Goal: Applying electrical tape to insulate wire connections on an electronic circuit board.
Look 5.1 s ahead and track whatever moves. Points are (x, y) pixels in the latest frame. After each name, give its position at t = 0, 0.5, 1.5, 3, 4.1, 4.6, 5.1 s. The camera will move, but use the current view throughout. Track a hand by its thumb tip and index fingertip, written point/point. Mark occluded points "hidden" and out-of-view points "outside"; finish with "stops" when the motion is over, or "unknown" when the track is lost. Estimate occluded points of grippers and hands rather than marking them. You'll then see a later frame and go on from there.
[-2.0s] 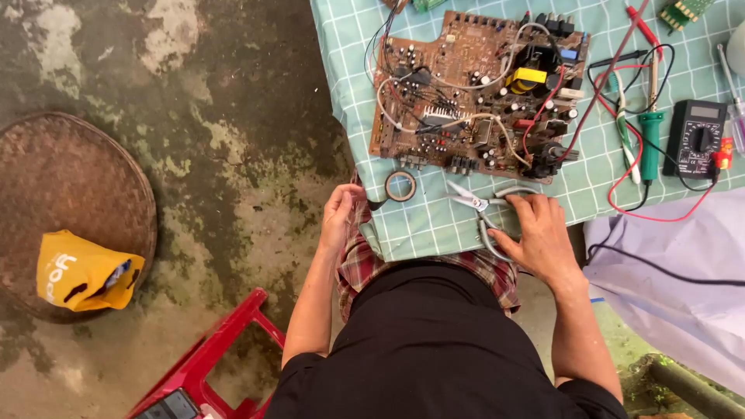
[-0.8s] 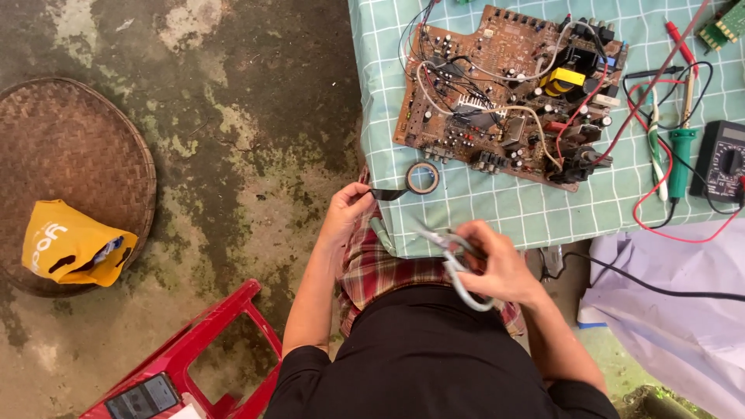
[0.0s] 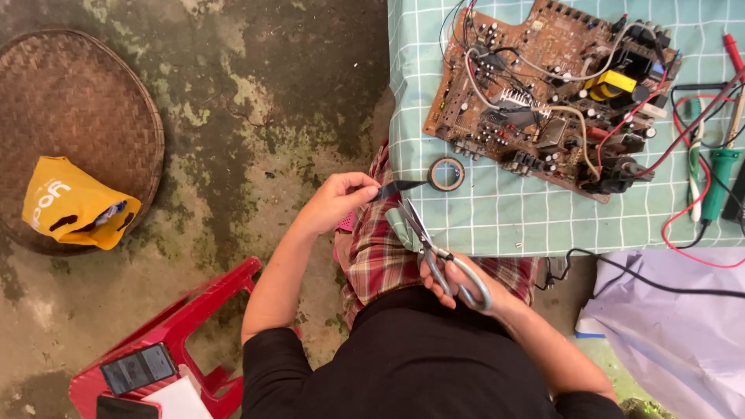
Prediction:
grey-handled scissors: (438, 255) (416, 256) (411, 258) (513, 225) (562, 218) stops
short piece of black tape: hidden hidden (373, 212) (448, 167) (540, 220) (618, 230) (605, 218)
grey cable spliced to a red wire: (613, 52) (613, 52) (613, 52) (613, 52) (613, 52) (613, 52) (654, 38)
left hand: (374, 193)/(380, 193) (377, 208)/(382, 200) (376, 219)/(382, 199) (442, 178)/(445, 147) (539, 195)/(554, 186) (622, 105)/(640, 93) (655, 40)/(651, 40)
right hand: (445, 259)/(421, 275) (414, 264)/(405, 272) (403, 264)/(402, 274) (516, 251)/(537, 214) (568, 228)/(559, 222) (615, 230)/(618, 222) (603, 224)/(603, 220)

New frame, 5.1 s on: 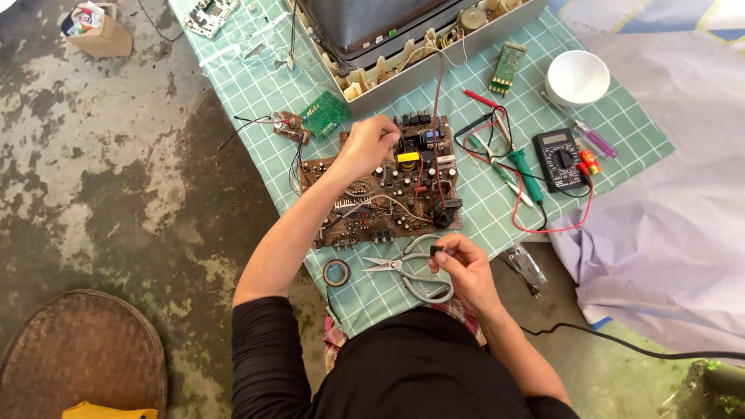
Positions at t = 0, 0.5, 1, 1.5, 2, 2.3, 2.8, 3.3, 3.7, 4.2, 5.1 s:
short piece of black tape: (436, 251) (403, 218) (398, 216) (397, 216) (397, 218) (401, 220) (400, 217) (397, 215) (398, 215) (395, 204) (399, 209)
grey cable spliced to a red wire: (399, 136) (394, 194) (392, 208) (390, 209) (390, 210) (391, 212) (390, 208) (389, 205) (395, 207) stops
left hand: (397, 139)/(399, 138) (390, 195)/(401, 187) (386, 217)/(387, 209) (383, 217)/(388, 204) (381, 216)/(385, 204) (385, 217)/(389, 206) (382, 213)/(386, 204) (382, 219)/(387, 190) (384, 206)/(399, 190) (377, 198)/(382, 175) (391, 207)/(385, 208)
right hand: (437, 256)/(437, 253) (403, 219)/(407, 221) (400, 216)/(401, 213) (396, 220)/(395, 214) (398, 224)/(394, 217) (403, 228)/(396, 223) (421, 236)/(420, 231) (408, 205)/(403, 202) (405, 209)/(404, 207) stops

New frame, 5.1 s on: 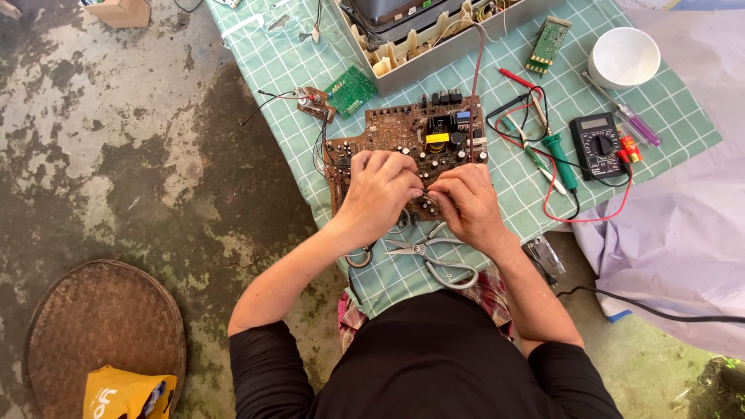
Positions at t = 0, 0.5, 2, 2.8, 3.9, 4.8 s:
grey-handled scissors: (428, 253) (428, 253) (428, 253) (428, 253) (429, 250) (426, 294)
short piece of black tape: (424, 191) (423, 189) (434, 175) (466, 130) (429, 112) (429, 112)
grey cable spliced to a red wire: (421, 191) (419, 190) (428, 175) (433, 141) (405, 133) (405, 133)
left hand: (421, 187)/(414, 188) (418, 203)/(426, 174) (426, 174)/(422, 173) (357, 176)/(353, 167) (364, 269)/(345, 255) (350, 278)/(339, 266)
right hand: (429, 191)/(433, 188) (437, 188)/(438, 186) (445, 184)/(444, 171) (473, 145)/(474, 142) (448, 269)/(449, 234) (447, 313)/(435, 284)

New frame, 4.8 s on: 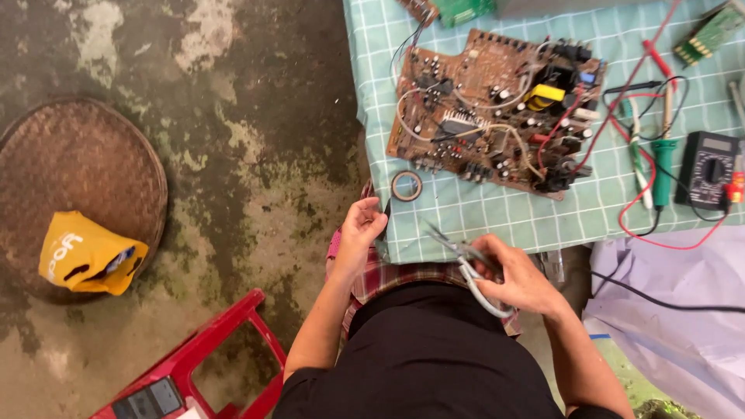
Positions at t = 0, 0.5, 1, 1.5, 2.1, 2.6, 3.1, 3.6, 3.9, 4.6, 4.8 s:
grey-handled scissors: (466, 261) (434, 272) (417, 254) (417, 252) (469, 284) (530, 243) (511, 225) (549, 232) (609, 239) (597, 186) (598, 192)
roll of black electrical tape: (406, 186) (406, 186) (406, 186) (406, 186) (406, 186) (413, 190) (394, 178) (384, 15) (386, 23) stops
short piece of black tape: hidden hidden hidden (368, 217) (391, 198) (420, 203) hidden hidden hidden (398, 120) (421, 152)
left hand: (384, 216)/(372, 199) (368, 221)/(363, 204) (375, 223)/(361, 201) (369, 223)/(358, 202) (392, 200)/(397, 177) (426, 204)/(423, 178) (391, 184)/(391, 161) (395, 12)/(387, 4) (384, 25)/(386, 17) (399, 124)/(406, 106) (423, 153)/(431, 136)
right hand: (475, 287)/(472, 254) (434, 279)/(433, 287) (408, 260)/(418, 269) (410, 259)/(422, 267) (464, 303)/(454, 279) (520, 268)/(542, 235) (509, 248)/(523, 213) (541, 256)/(566, 224) (594, 252)/(623, 237) (571, 194)/(603, 207) (573, 200)/(606, 209)

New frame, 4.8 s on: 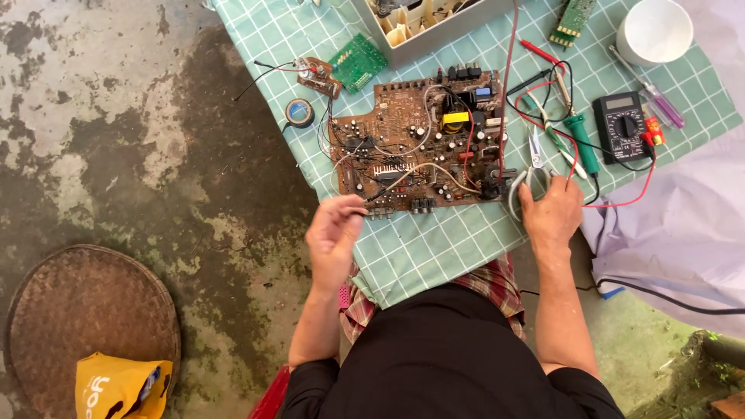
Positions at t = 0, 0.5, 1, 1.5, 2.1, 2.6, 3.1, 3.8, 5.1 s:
short piece of black tape: (356, 213) (415, 229) (430, 235) (458, 229) (454, 222) (379, 206) (383, 193) (381, 193) (374, 205)
spliced white and beige cable: (393, 184) (393, 184) (393, 184) (393, 184) (384, 184) (380, 192) (381, 189) (384, 187) (374, 196)
left hand: (359, 213)/(358, 198) (418, 233)/(409, 205) (428, 265)/(418, 227) (363, 143)/(372, 130) (366, 185)/(364, 179) (365, 201)/(362, 199) (367, 195)/(372, 184) (369, 195)/(373, 190) (363, 208)/(367, 195)
right hand: (521, 188)/(552, 186) (458, 228)/(460, 213) (438, 229)/(438, 236) (467, 224)/(467, 227) (464, 218)/(458, 221) (387, 206)/(381, 208) (393, 192)/(386, 195) (392, 197)/(385, 194) (384, 193)/(383, 186)

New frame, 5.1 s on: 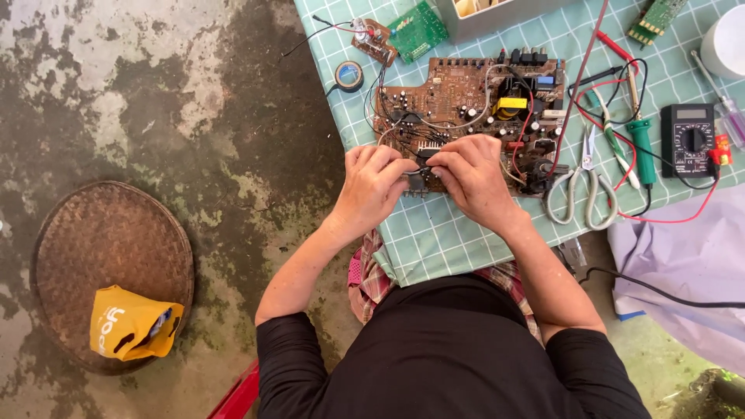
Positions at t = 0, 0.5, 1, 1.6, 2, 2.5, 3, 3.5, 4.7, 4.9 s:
short piece of black tape: (417, 180) (420, 174) (426, 172) (428, 174) (428, 173) (428, 174) (437, 177) (444, 96) stops
spliced white and beige cable: (420, 171) (421, 171) (426, 172) (428, 174) (428, 172) (427, 174) (436, 176) (458, 101) stops
left hand: (405, 182)/(413, 169) (418, 177)/(412, 171) (421, 181)/(416, 174) (422, 171)/(415, 172) (416, 175)/(427, 156) (424, 167)/(418, 170) (387, 142)/(383, 124) (450, 36)/(469, 16) outside/(410, 1) (388, 35)/(368, 49)
right hand: (433, 168)/(433, 161) (431, 172)/(432, 166) (434, 171)/(435, 165) (434, 174)/(435, 166) (439, 171)/(438, 164) (433, 178)/(434, 170) (451, 176)/(443, 168) (576, 176)/(576, 171) (544, 203)/(543, 195) (530, 201)/(528, 195)

